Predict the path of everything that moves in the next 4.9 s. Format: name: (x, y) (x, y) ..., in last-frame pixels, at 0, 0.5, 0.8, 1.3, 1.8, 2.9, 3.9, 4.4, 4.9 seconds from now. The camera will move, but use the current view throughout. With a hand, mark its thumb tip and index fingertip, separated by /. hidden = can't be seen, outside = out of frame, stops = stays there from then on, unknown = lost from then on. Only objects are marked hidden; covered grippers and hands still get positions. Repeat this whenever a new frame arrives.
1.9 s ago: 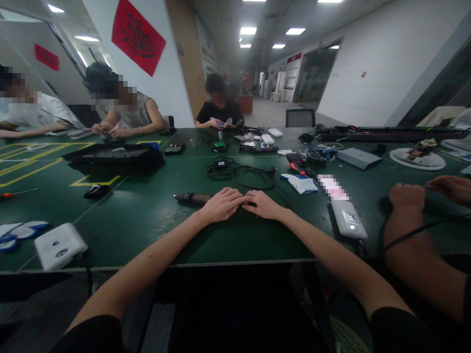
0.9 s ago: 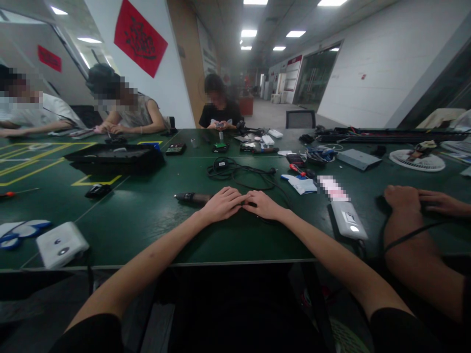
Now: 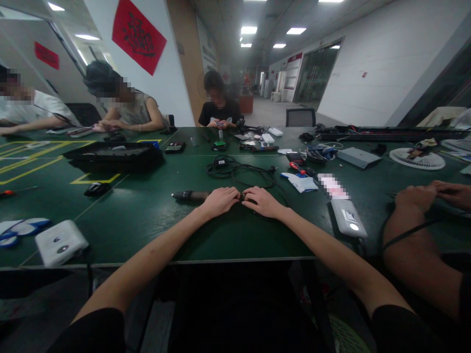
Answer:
corded electric screwdriver: (201, 197) (154, 192) (118, 196) (100, 202) (148, 190) (201, 195) (201, 199) stops
left hand: (238, 200)/(238, 199) (193, 181)/(192, 182) (158, 180)/(156, 181) (148, 186)/(140, 183) (188, 183)/(186, 180) (236, 204)/(240, 197) stops
right hand: (244, 203)/(245, 203) (251, 197)/(247, 195) (251, 198)/(246, 194) (251, 200)/(246, 196) (252, 198)/(245, 192) (247, 205)/(246, 204) stops

